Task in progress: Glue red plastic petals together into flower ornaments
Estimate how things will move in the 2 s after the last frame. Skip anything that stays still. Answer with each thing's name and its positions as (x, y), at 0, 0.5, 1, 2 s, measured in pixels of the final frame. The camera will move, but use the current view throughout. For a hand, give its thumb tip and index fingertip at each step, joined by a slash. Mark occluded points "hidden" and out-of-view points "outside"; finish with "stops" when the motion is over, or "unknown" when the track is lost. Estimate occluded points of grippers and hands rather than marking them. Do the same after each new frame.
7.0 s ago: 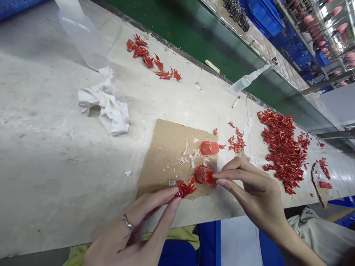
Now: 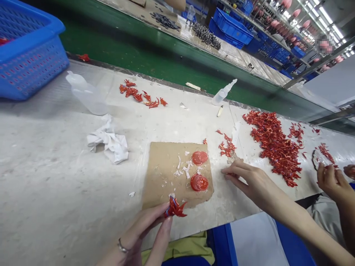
red plastic petal: hidden (225, 179) (205, 181) (202, 183)
right hand: (227, 174)/(221, 177) (222, 175)/(221, 179) (210, 180)/(204, 182) (212, 181)/(202, 184)

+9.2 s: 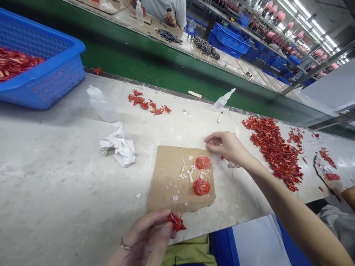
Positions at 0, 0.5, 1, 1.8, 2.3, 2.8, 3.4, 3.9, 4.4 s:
red plastic flower ornament: hidden hidden (192, 217) (193, 210) (193, 210) (194, 210) (213, 223) (241, 224) (241, 228)
red plastic petal: hidden (225, 167) (225, 188) (208, 187) (208, 189) (208, 189) (292, 209) (257, 238) (248, 233)
right hand: (207, 147)/(203, 145) (224, 166)/(221, 166) (227, 184)/(223, 185) (214, 184)/(205, 189) (216, 187)/(205, 191) (216, 188)/(206, 193) (288, 200)/(287, 201) (257, 229)/(255, 232) (247, 226)/(246, 228)

